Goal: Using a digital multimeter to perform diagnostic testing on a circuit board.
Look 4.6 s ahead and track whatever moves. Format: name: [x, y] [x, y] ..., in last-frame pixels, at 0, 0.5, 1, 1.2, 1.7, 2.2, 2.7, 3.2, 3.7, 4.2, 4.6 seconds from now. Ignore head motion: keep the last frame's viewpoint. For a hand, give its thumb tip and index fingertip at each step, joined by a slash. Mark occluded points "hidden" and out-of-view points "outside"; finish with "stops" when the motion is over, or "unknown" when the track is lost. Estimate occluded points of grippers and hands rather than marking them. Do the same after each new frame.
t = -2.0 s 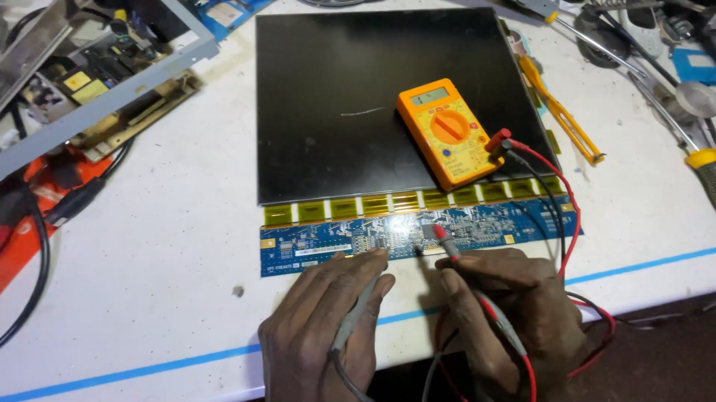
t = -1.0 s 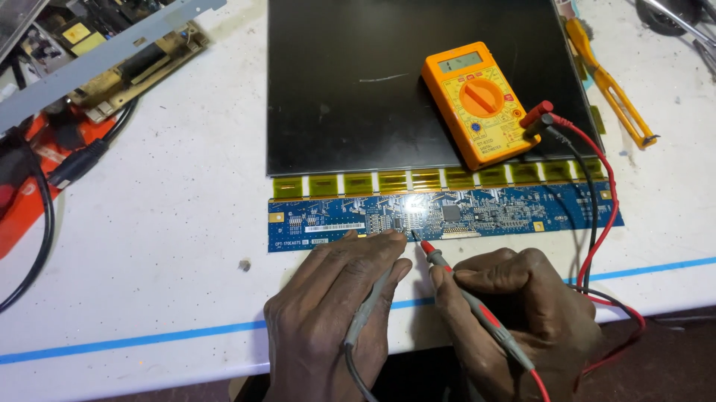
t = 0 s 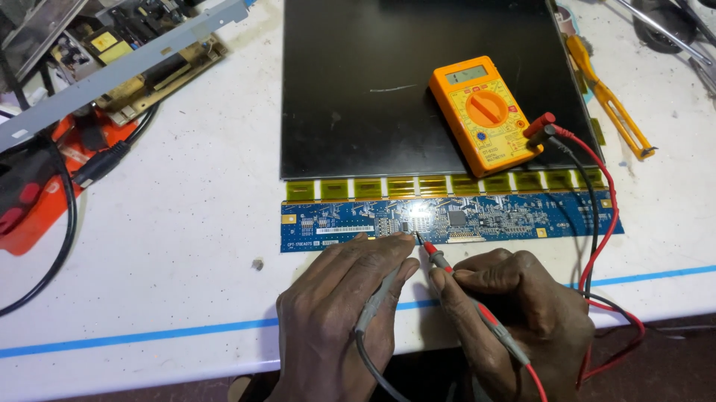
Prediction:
right hand: [437, 281]/[463, 293] [445, 277]/[467, 286] [443, 270]/[465, 281] [445, 269]/[466, 278] [440, 273]/[464, 283] [440, 273]/[465, 288] [443, 279]/[461, 289] [441, 274]/[466, 289] [440, 275]/[460, 289] [438, 271]/[459, 282] [438, 270]/[458, 276]

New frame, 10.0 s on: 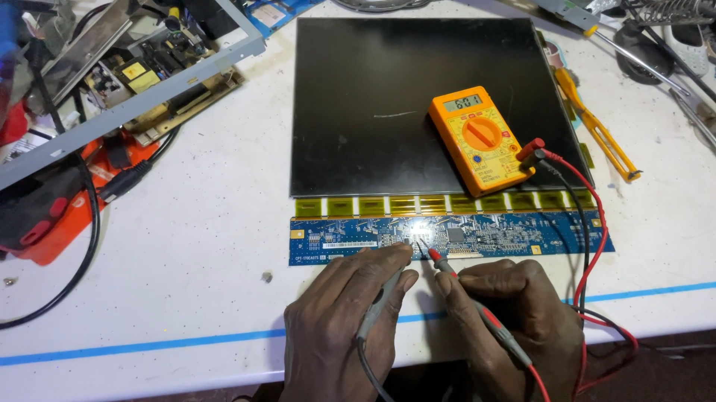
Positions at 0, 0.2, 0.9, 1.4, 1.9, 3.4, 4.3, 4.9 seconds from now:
grey multimeter probe with black lead: [378, 305] [379, 305] [380, 301] [380, 299] [379, 298] [381, 289] [377, 288] [374, 287]

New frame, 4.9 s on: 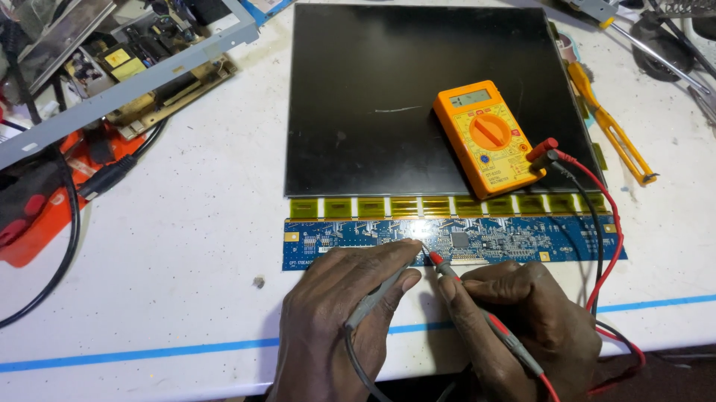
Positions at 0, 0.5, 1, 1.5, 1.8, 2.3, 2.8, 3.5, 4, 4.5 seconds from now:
right hand: [447, 281]/[465, 289] [459, 275]/[476, 295] [457, 277]/[472, 296] [453, 282]/[474, 297] [452, 284]/[472, 297] [459, 273]/[477, 293] [452, 274]/[470, 292] [455, 277]/[476, 297] [452, 284]/[476, 297] [458, 278]/[478, 293]

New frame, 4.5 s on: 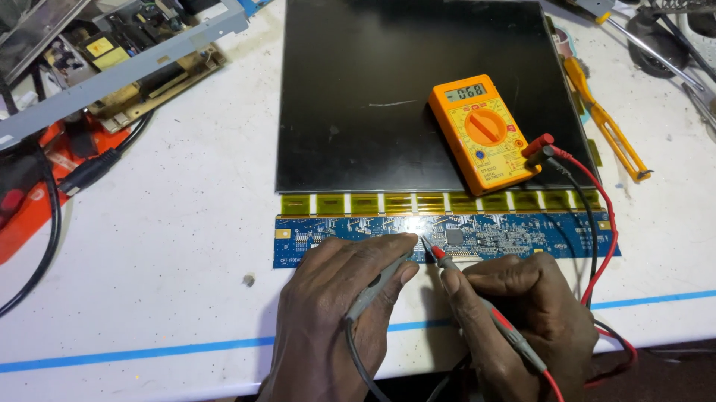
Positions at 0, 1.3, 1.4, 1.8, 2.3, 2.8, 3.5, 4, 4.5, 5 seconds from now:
red and grey multimeter probe: [489, 308] [489, 311] [488, 310] [487, 312] [491, 314] [493, 319] [495, 321] [494, 321] [493, 322] [487, 326]
left hand: [414, 269]/[415, 236] [412, 269]/[413, 241] [413, 270]/[414, 240] [416, 271]/[418, 243] [414, 268]/[415, 247] [412, 269]/[414, 248] [410, 269]/[414, 249] [411, 270]/[414, 250] [415, 274]/[421, 256] [416, 272]/[419, 254]
right hand: [452, 276]/[472, 291] [450, 275]/[468, 293] [448, 276]/[469, 293] [445, 281]/[479, 305] [454, 281]/[474, 297] [454, 279]/[474, 302] [454, 279]/[472, 300] [445, 285]/[480, 312] [446, 288]/[489, 317] [448, 290]/[472, 311]

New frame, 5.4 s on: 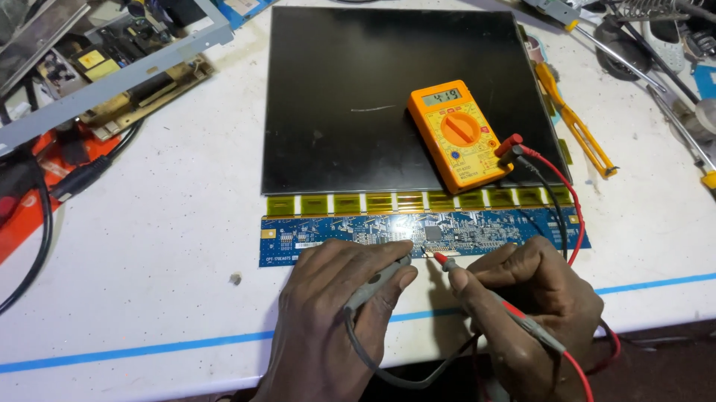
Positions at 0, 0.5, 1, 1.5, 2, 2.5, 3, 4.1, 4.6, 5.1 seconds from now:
grey multimeter probe with black lead: [375, 284] [372, 276] [370, 276] [371, 276] [372, 277] [370, 275] [370, 275] [370, 275] [370, 274] [365, 267]
left hand: [412, 275]/[411, 245] [407, 265]/[409, 243] [405, 264]/[407, 243] [407, 264]/[409, 244] [407, 265]/[411, 248] [405, 264]/[408, 247] [406, 265]/[408, 244] [405, 264]/[409, 247] [406, 266]/[410, 248] [401, 259]/[406, 241]

